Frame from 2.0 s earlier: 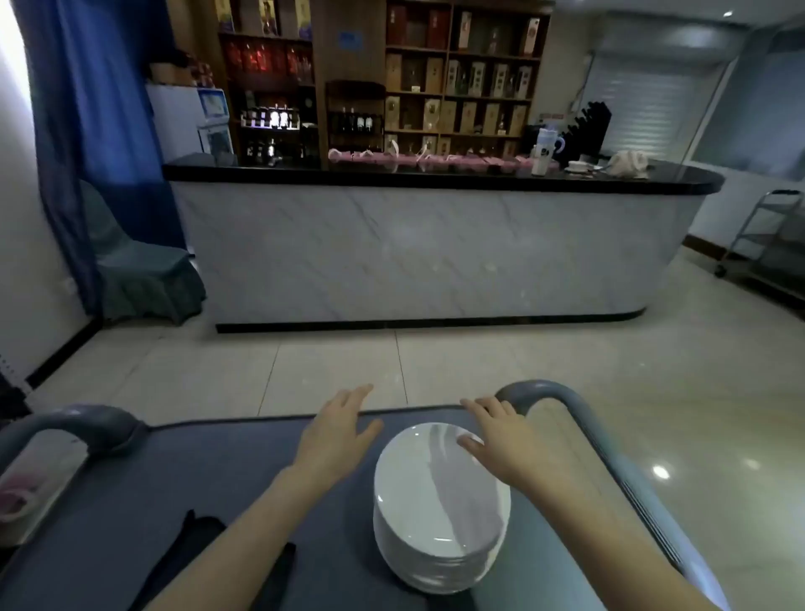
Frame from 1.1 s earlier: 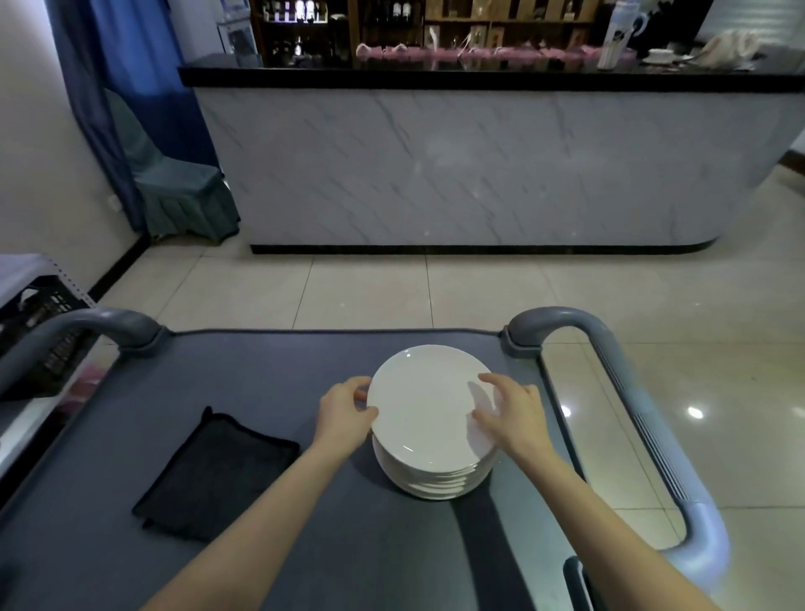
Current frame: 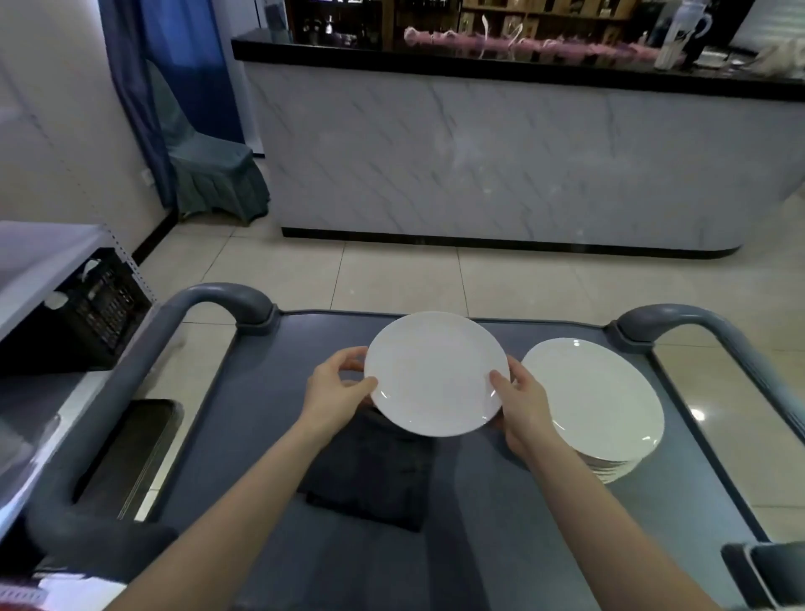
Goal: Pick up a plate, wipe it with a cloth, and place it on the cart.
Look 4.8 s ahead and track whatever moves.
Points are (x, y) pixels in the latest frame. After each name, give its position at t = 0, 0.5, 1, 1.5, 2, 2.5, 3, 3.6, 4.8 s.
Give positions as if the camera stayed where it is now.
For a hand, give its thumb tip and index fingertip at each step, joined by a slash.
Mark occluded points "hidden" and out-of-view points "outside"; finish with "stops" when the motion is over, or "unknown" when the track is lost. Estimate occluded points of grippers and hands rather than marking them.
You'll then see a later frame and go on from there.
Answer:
white round plate: (436, 374) (445, 396) (435, 409) (439, 395) (447, 385) (446, 377) (469, 365) (461, 391) (480, 437)
dark purple cloth: (372, 469) (372, 469) (359, 464) (355, 421) (404, 424) (408, 419) (422, 431) (401, 404) (413, 452)
left hand: (372, 381)/(370, 352) (353, 439)/(328, 403) (331, 419)/(326, 417) (339, 319)/(338, 321) (430, 402)/(441, 382) (477, 412)/(490, 373) (463, 427)/(470, 380) (461, 374)/(467, 332) (446, 370)/(458, 361)
right hand: (491, 375)/(485, 354) (499, 387)/(495, 366) (485, 396)/(475, 376) (486, 378)/(474, 355) (494, 374)/(485, 351) (493, 367)/(483, 350) (519, 360)/(515, 336) (503, 376)/(502, 350) (475, 371)/(468, 378)

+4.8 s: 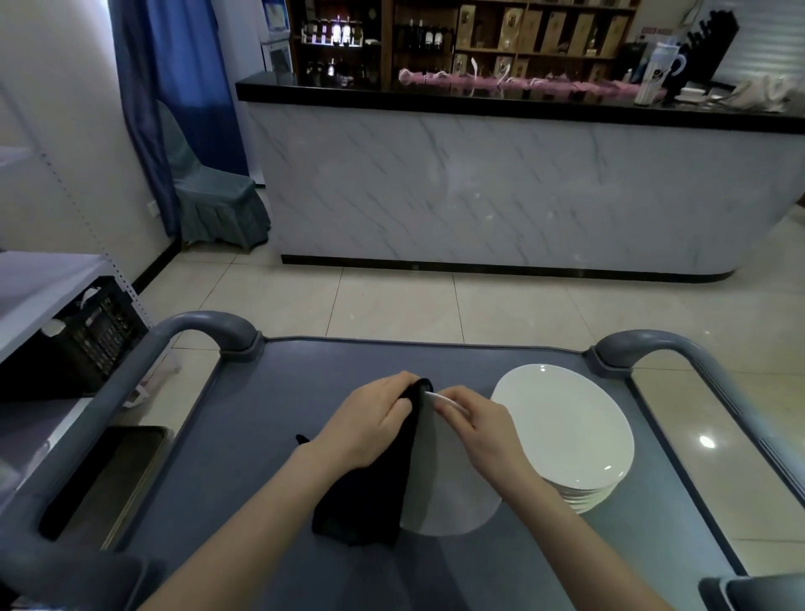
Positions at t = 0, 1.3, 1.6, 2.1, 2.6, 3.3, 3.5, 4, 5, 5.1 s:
white round plate: (438, 464) (430, 433) (438, 445) (428, 428) (433, 443) (433, 435) (423, 415) (431, 431) (423, 419) (431, 429)
dark purple cloth: (369, 479) (366, 475) stops
left hand: (408, 396)/(423, 388) (367, 377)/(369, 389) (396, 375)/(391, 384) (369, 370)/(368, 384) (383, 369)/(383, 381) (377, 370)/(378, 371) (361, 376)/(362, 377) (381, 364)/(381, 369) (359, 371)/(359, 386) (370, 371)/(365, 386)
right hand: (437, 398)/(432, 404) (470, 369)/(458, 371) (448, 372)/(440, 379) (464, 367)/(453, 370) (445, 362)/(439, 376) (465, 362)/(453, 378) (486, 365)/(469, 378) (456, 355)/(448, 373) (469, 355)/(455, 362) (460, 356)/(450, 366)

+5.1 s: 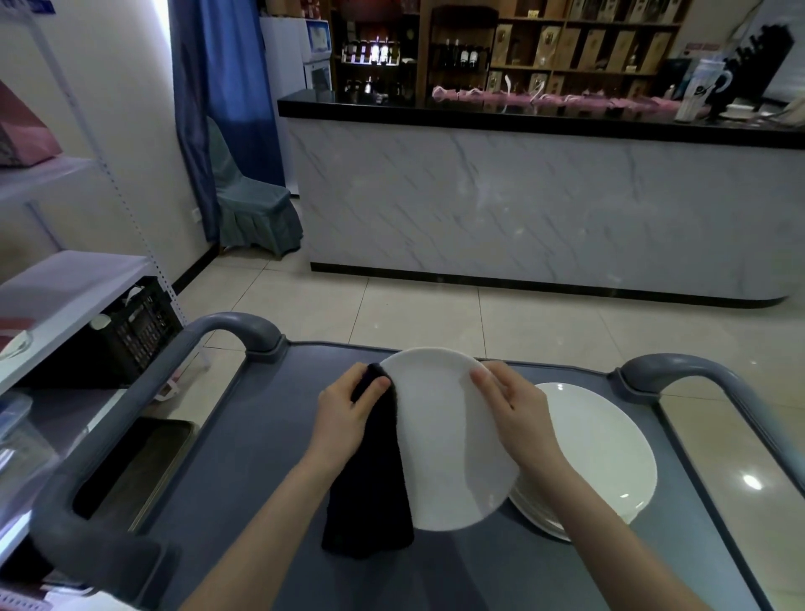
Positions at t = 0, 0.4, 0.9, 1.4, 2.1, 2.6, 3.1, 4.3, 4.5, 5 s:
white round plate: (441, 440) (439, 461) (441, 444) (428, 436) (428, 420) (443, 471) (426, 409) (436, 436) (428, 414) (444, 452)
left hand: (385, 378)/(379, 393) (406, 383)/(406, 372) (395, 373)/(394, 370) (372, 383)/(375, 369) (374, 375)/(374, 361) (417, 391)/(419, 382) (370, 371)/(367, 362) (392, 368)/(391, 360) (373, 376)/(367, 369) (407, 380)/(405, 374)
right hand: (474, 369)/(463, 378) (463, 382)/(454, 394) (468, 369)/(461, 382) (486, 380)/(472, 384) (478, 365)/(469, 386) (435, 386)/(451, 410) (480, 368)/(476, 384) (471, 365)/(465, 387) (487, 368)/(474, 385) (446, 372)/(450, 389)

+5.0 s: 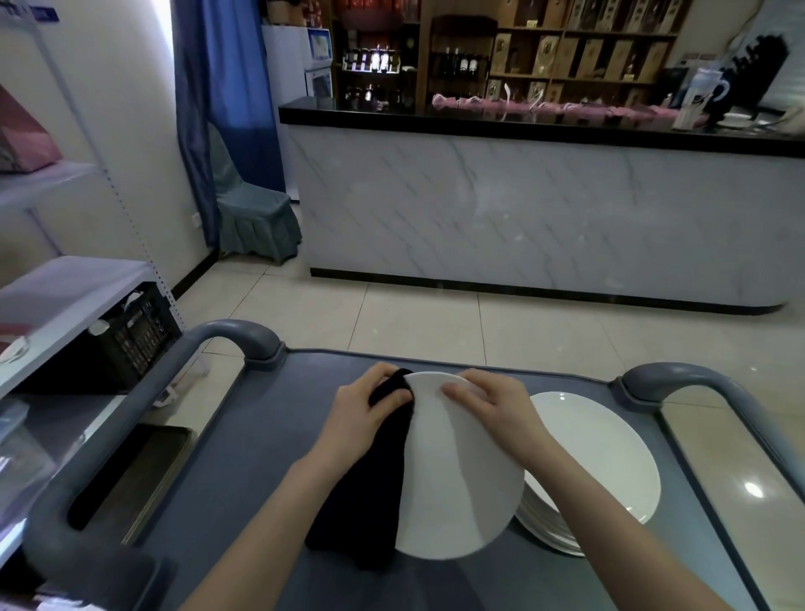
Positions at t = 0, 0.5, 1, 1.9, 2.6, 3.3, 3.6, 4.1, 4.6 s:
white round plate: (444, 465) (443, 450) (429, 414) (426, 434) (424, 401) (434, 437) (433, 432) (422, 412) (400, 387)
dark purple cloth: (364, 485) (372, 480) (383, 477) (370, 484) (387, 481) (366, 483) (368, 482) (381, 484) (376, 476)
left hand: (407, 390)/(405, 384) (402, 387)/(398, 377) (373, 383)/(371, 374) (372, 388)/(371, 380) (367, 385)/(362, 385) (376, 387)/(377, 388) (374, 385)/(373, 382) (364, 385)/(362, 387) (338, 387)/(342, 389)
right hand: (446, 383)/(451, 400) (464, 379)/(465, 395) (490, 375)/(478, 394) (479, 385)/(467, 397) (494, 369)/(479, 383) (459, 365)/(465, 392) (465, 366)/(465, 388) (480, 365)/(478, 399) (450, 412)/(463, 363)

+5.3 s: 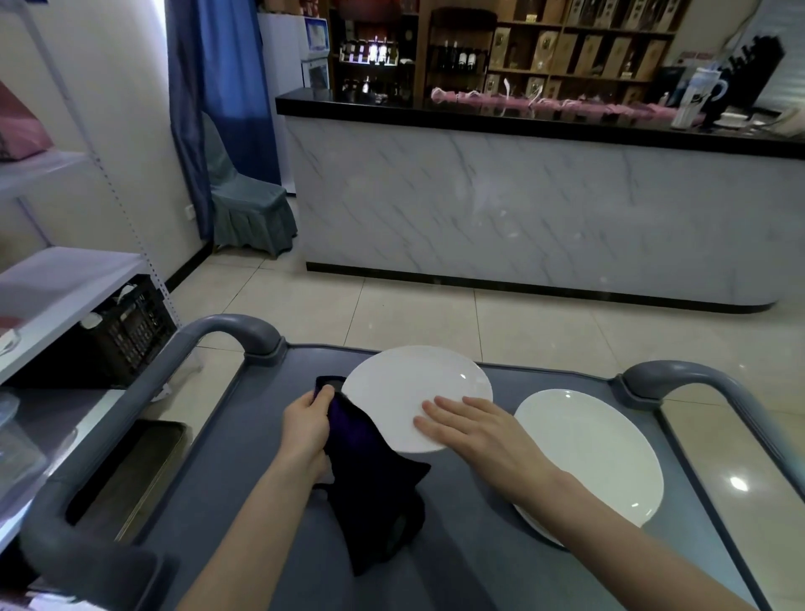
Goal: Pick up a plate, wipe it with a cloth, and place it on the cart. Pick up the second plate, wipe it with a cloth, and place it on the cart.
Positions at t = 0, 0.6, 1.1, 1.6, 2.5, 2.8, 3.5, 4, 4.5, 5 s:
white round plate: (416, 398) (446, 389) (475, 400) (478, 408) (519, 387) (421, 401) (267, 433) (281, 433) stops
dark purple cloth: (371, 472) (381, 466) (398, 476) (396, 471) (395, 480) (412, 485) stops
left hand: (329, 387)/(339, 401) (444, 406)/(444, 362) (456, 400)/(451, 357) (466, 387)/(463, 354) (457, 439)/(454, 414) (338, 405)/(347, 392) (218, 460)/(200, 428) (230, 457)/(228, 423) (234, 455)/(224, 424) (439, 407)/(445, 400)
right hand: (458, 437)/(421, 422) (468, 389)/(454, 384) (498, 397)/(481, 394) (500, 406)/(484, 405) (538, 395)/(530, 405) (442, 434)/(426, 417) (316, 446)/(333, 406) (331, 455)/(332, 418) (331, 446)/(344, 418) (526, 413)/(522, 398)

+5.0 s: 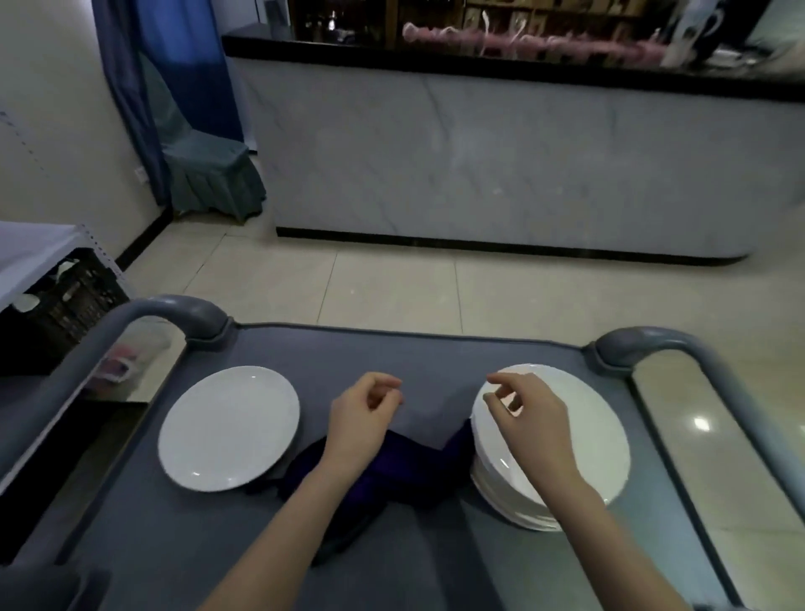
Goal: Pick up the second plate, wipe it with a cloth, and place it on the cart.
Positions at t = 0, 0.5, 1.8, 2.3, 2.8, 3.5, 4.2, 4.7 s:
white round plate: (556, 435) (556, 435) (487, 400) (500, 431) (482, 427) (459, 417) (484, 406) (461, 418)
dark purple cloth: (381, 476) (381, 476) (381, 476) (350, 471) (346, 435) (415, 441) (418, 444) (444, 464)
left hand: (394, 394)/(401, 387) (496, 436)/(487, 402) (414, 406)/(407, 378) (420, 483)/(418, 460) (355, 376)/(356, 375) (489, 462)/(496, 398) (443, 424)/(452, 374) (497, 418)/(509, 366)
right hand: (489, 397)/(486, 381) (598, 448)/(607, 416) (542, 394)/(547, 363) (551, 412)/(553, 387) (534, 404)/(529, 386) (521, 385)/(506, 378) (551, 370)/(546, 357) (526, 385)/(512, 374)

